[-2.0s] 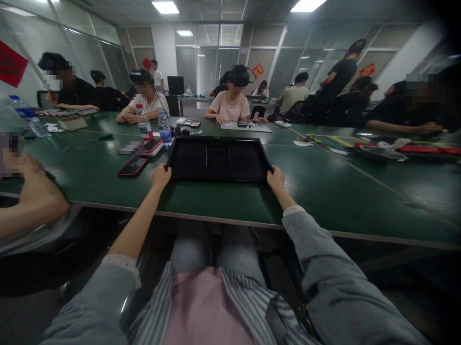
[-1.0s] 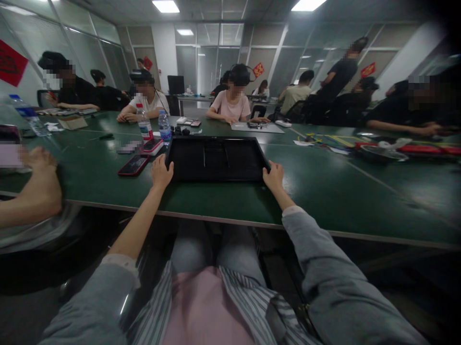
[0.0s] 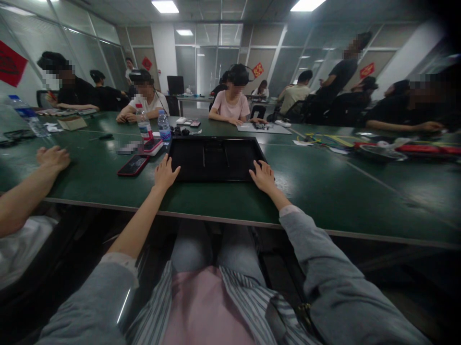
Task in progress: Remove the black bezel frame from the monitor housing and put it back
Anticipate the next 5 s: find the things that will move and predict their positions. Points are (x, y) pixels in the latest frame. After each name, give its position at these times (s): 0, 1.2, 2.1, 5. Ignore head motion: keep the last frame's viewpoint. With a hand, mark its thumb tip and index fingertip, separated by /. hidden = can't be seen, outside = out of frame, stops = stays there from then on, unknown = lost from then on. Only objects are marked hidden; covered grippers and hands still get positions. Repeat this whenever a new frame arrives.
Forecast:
black monitor bezel frame: (215, 159) (215, 159) (215, 159) (352, 165)
left hand: (179, 168)/(173, 157) (173, 167)/(166, 158) (172, 167)/(165, 159) (165, 165)/(158, 161)
right hand: (251, 171)/(254, 161) (252, 171)/(254, 163) (253, 171)/(255, 164) (379, 182)/(412, 186)

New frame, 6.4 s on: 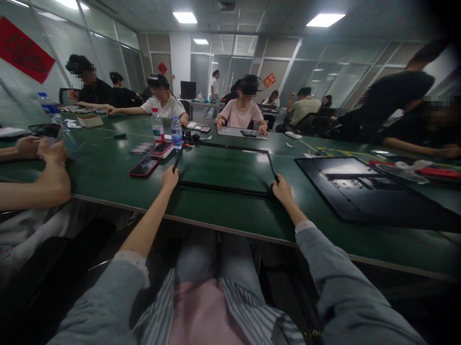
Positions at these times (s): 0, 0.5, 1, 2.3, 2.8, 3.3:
black monitor bezel frame: (225, 169) (224, 175) (226, 175) (235, 148) (238, 148) (233, 164)
left hand: (177, 171)/(177, 168) (178, 174)/(175, 171) (178, 175)/(176, 171) (177, 161)/(174, 152) (181, 162)/(182, 155) (180, 170)/(186, 168)
right hand: (274, 182)/(275, 175) (275, 182)/(272, 178) (274, 187)/(274, 178) (283, 177)/(284, 175) (294, 174)/(292, 173) (282, 179)/(283, 176)

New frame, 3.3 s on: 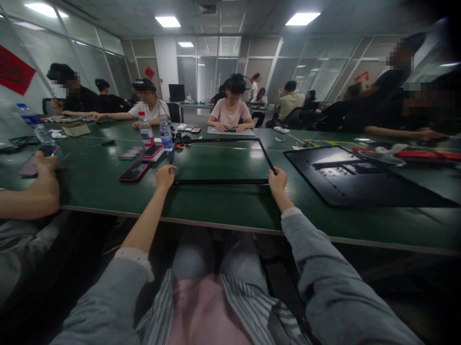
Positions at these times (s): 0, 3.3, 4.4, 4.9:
black monitor bezel frame: (222, 160) (212, 129) (229, 157) (225, 163)
black monitor housing: (346, 173) hidden (226, 163) (226, 163)
left hand: (171, 170)/(177, 168) (180, 165)/(176, 165) (193, 177)/(190, 173) (195, 179)/(191, 177)

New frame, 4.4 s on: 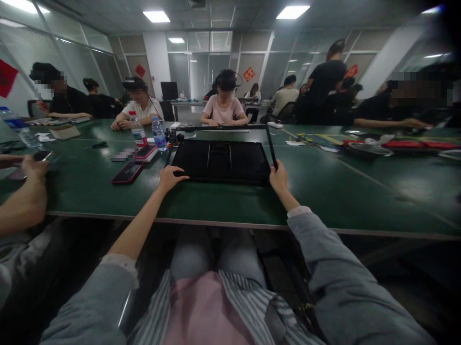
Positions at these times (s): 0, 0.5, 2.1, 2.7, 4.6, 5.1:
black monitor bezel frame: (222, 154) (218, 160) (213, 154) (212, 155) (296, 151) (283, 144)
black monitor housing: (220, 161) (220, 161) (213, 151) (212, 153) (293, 151) (317, 154)
left hand: (187, 176)/(183, 172) (189, 179)/(184, 176) (179, 159)/(175, 151) (178, 163)/(174, 153) (169, 156)/(169, 160) (170, 157)/(170, 161)
right hand: (271, 166)/(272, 159) (268, 172)/(269, 167) (255, 161)/(256, 155) (254, 163)/(256, 155) (316, 162)/(336, 155) unknown

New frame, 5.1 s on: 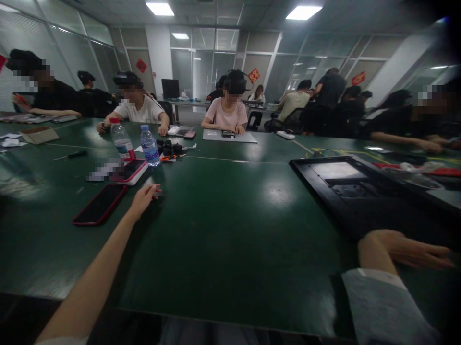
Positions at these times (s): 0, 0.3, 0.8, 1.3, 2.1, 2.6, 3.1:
black monitor bezel frame: (313, 174) (303, 168) (285, 157) (218, 180) (206, 182) (208, 186) (207, 188)

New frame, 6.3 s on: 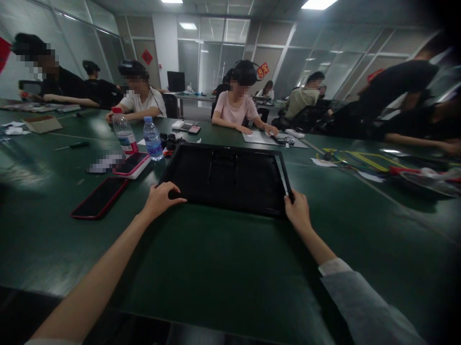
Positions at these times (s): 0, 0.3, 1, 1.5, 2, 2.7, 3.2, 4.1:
left hand: (185, 200)/(178, 193) (185, 198)/(177, 180) (163, 186)/(157, 180) (160, 186)/(155, 182) (161, 184)/(156, 184) (160, 183)/(154, 187) (171, 184)/(166, 171) (165, 184)/(162, 176)

